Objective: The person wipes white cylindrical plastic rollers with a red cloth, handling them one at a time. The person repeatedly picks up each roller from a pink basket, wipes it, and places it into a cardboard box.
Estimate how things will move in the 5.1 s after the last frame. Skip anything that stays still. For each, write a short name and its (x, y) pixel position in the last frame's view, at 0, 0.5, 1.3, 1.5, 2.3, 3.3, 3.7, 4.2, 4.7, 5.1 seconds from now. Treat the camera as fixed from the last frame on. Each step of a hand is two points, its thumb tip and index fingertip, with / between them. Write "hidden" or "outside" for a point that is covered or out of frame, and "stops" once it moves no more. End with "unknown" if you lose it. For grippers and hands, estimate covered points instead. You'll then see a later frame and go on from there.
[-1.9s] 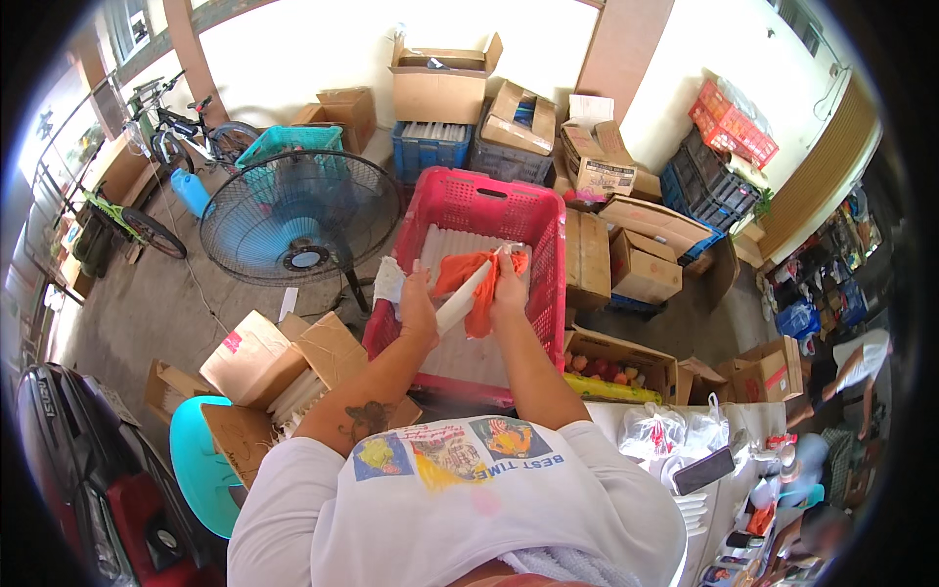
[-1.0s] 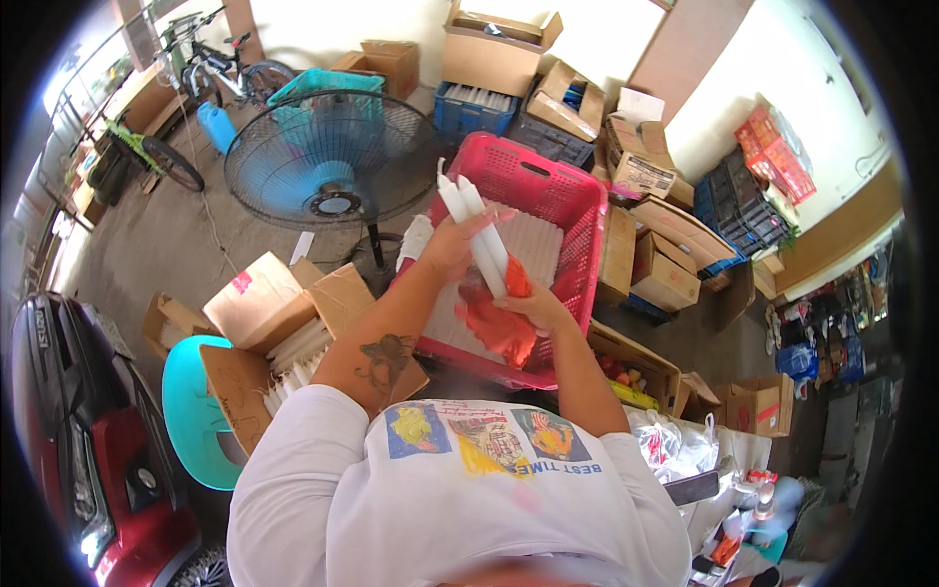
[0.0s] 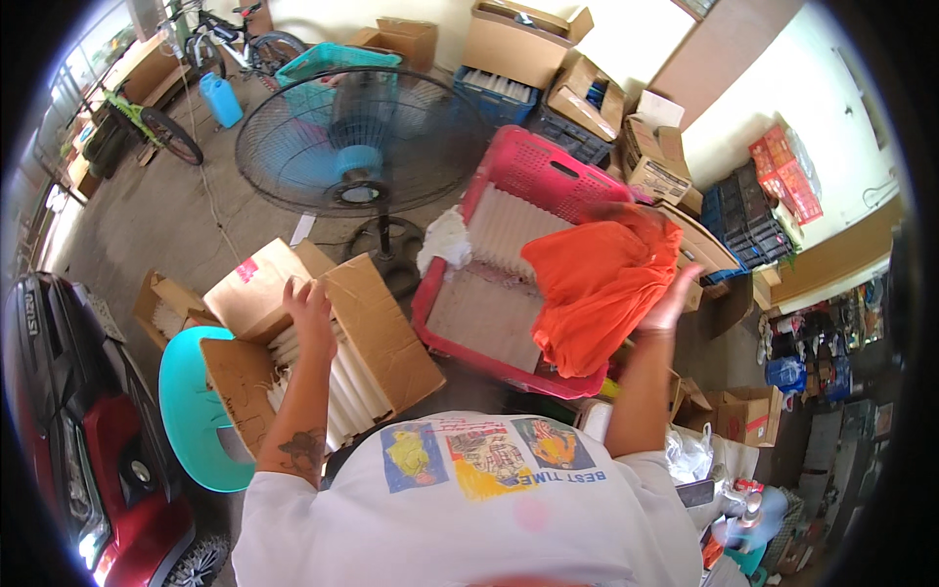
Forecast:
red cloth: (599, 286) (586, 313) (566, 305) (568, 291) (573, 282) (553, 296) (555, 278) (568, 275) (577, 284) (564, 291)
pair of white rollers: hidden hidden (489, 227) (531, 237) (532, 258) (534, 259) (533, 204) (569, 184) (589, 179) (555, 232)
left hand: (320, 284)/(303, 277) (493, 243)/(481, 232) (498, 261)/(471, 247) (529, 278)/(513, 263) (508, 309)/(510, 292) (531, 317)/(532, 298) (540, 267)/(535, 245) (569, 254)/(564, 228) (584, 259)/(576, 231) (546, 289)/(546, 274)
right hand: (700, 264)/(647, 232) (606, 278)/(567, 273) (579, 276)/(555, 276) (569, 278)/(552, 278) (573, 258)/(563, 250) (549, 296)/(551, 292) (581, 279)/(567, 264) (619, 284)/(587, 270) (639, 292)/(615, 296) (576, 274)/(543, 265)

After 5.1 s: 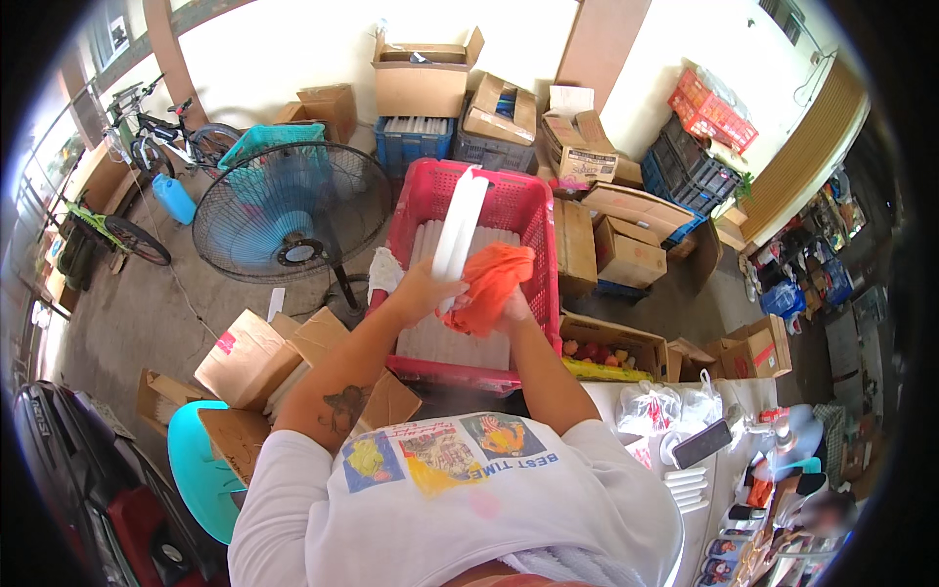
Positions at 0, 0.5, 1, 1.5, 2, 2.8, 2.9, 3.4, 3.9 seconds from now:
red cloth: (490, 285) (490, 258) (492, 265) (508, 274) (504, 289) (480, 248) (476, 261) (484, 238) (495, 243)
pair of white rollers: (458, 235) (459, 295) (463, 248) (434, 230) (458, 222) (470, 310) (464, 319) hidden hidden
left hand: (464, 286)/(462, 273) (464, 319)/(463, 305) (466, 296)/(467, 292) (454, 260)/(456, 253) (472, 267)/(472, 255) (447, 267)/(440, 263) (445, 241)/(421, 216) (483, 292)/(478, 262) (496, 300)/(485, 277)
right hand: (494, 267)/(465, 269) (502, 230)/(502, 226) (510, 235)/(507, 226) (528, 264)/(520, 255) (511, 272)/(498, 261) (493, 203)/(487, 201) (485, 210)/(484, 209) (507, 193)/(501, 189) (517, 202)/(512, 187)

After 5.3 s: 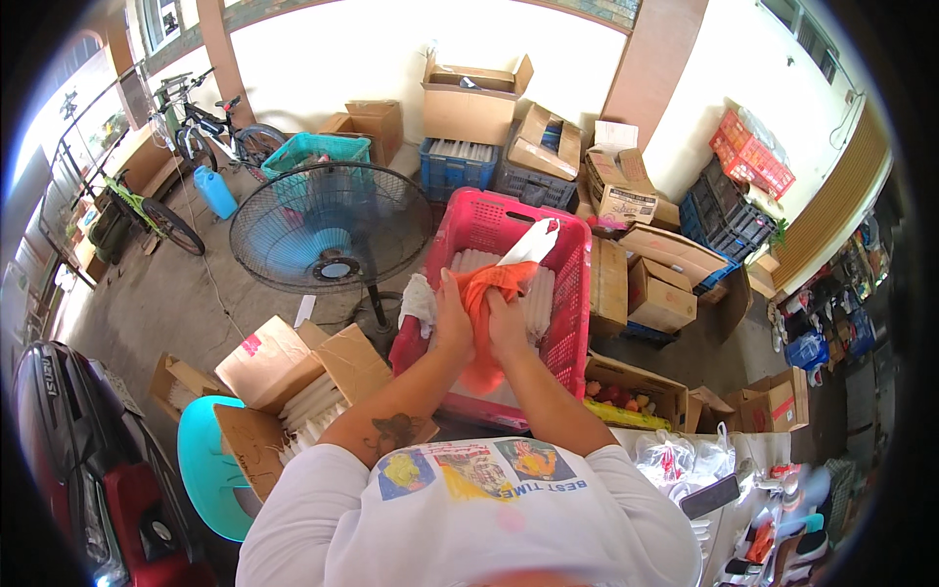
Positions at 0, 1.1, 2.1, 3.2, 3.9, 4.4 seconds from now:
red cloth: (483, 308) (549, 332) (536, 339) (533, 339) (509, 328) (510, 340)
pair of white rollers: (525, 252) (301, 419) hidden hidden hidden hidden
pair of white rollers: hidden hidden hidden (472, 275) (536, 294) (498, 279)
left hand: (443, 277)/(465, 274) (275, 405)/(289, 406) (474, 302)/(450, 290) (484, 303)/(467, 299) (509, 341)/(513, 321) (500, 306)/(502, 296)
right hand: (494, 285)/(491, 275) (590, 306)/(568, 296) (558, 329)/(535, 330) (555, 325)/(531, 325) (515, 302)/(527, 295) (546, 313)/(535, 310)

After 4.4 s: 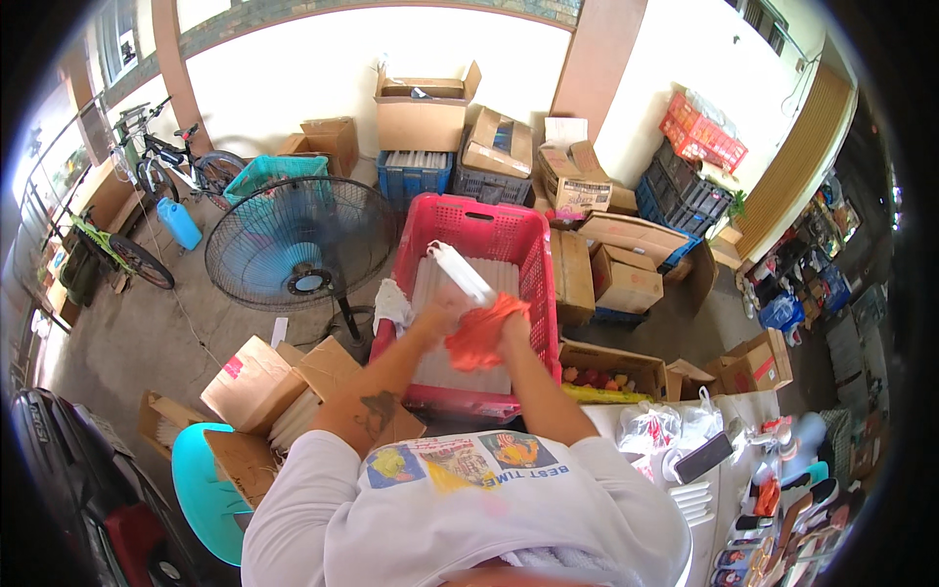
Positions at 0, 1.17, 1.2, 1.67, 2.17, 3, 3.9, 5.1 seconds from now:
red cloth: (483, 333) (494, 290) (496, 289) (483, 312) (451, 328) (477, 333) (509, 329) (503, 336)
pair of white rollers: (464, 276) (461, 316) (459, 322) (460, 310) (459, 273) (248, 386) hidden hidden
left hand: (469, 299)/(469, 290) (468, 349)/(469, 335) (467, 349)/(471, 338) (470, 330)/(475, 339) (424, 295)/(435, 303) (218, 375)/(227, 369) (457, 307)/(429, 303) (469, 318)/(465, 317)
right hand: (514, 303)/(503, 302) (486, 261)/(478, 265) (486, 260)/(477, 264) (493, 277)/(480, 274) (452, 303)/(448, 295) (504, 310)/(482, 300) (526, 306)/(505, 307) (510, 311)/(495, 317)

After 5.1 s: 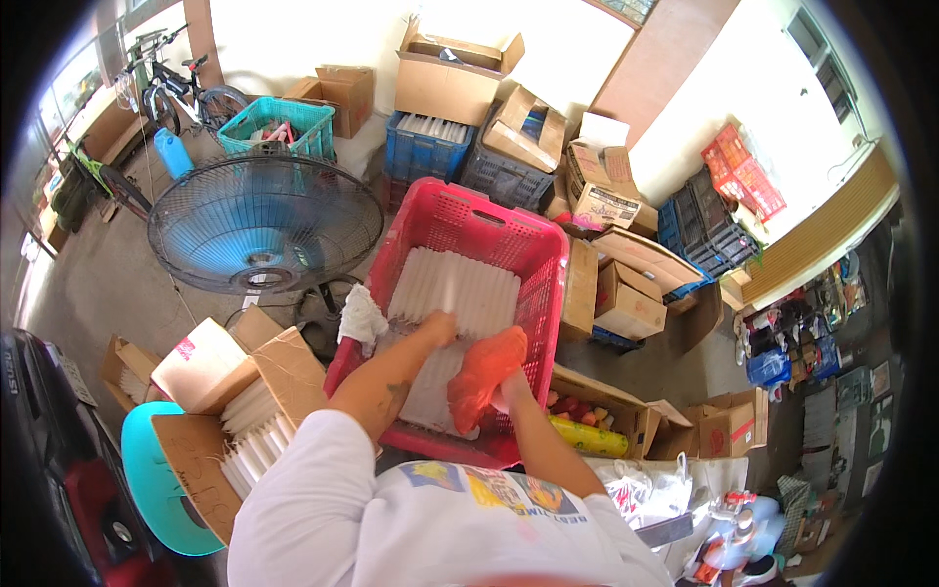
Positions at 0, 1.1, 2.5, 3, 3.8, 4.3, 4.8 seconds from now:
red cloth: (486, 374) (473, 365) (476, 359) (514, 346) (500, 392) (457, 289) (457, 283)
pair of white rollers: (446, 293) (477, 309) (276, 433) hidden hidden hidden hidden
left hand: (453, 331)/(448, 327) (467, 329)/(455, 327) (287, 434)/(273, 435) (319, 382)/(310, 361) (453, 343)/(451, 325) (351, 353)/(336, 335) (352, 352)/(337, 335)
right hand: (501, 347)/(482, 348) (499, 343)/(487, 336) (532, 313)/(507, 306) (549, 325)/(508, 301) (495, 346)/(478, 340) (432, 310)/(445, 303) (439, 298)/(447, 287)

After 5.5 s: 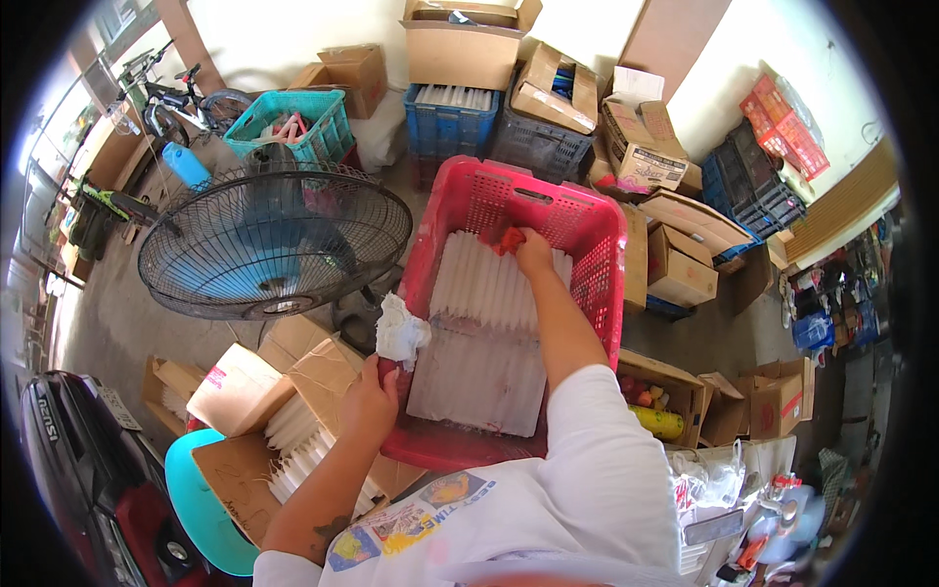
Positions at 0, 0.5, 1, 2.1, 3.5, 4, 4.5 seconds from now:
red cloth: (511, 242) (488, 284) (496, 273) (517, 288) (478, 279) (493, 248) (471, 339)
right hand: (517, 247)/(517, 235) (459, 292)/(472, 270) (474, 276)/(487, 263) (493, 305)/(506, 285) (472, 290)/(475, 283) (501, 233)/(506, 227) (489, 350)/(489, 338)

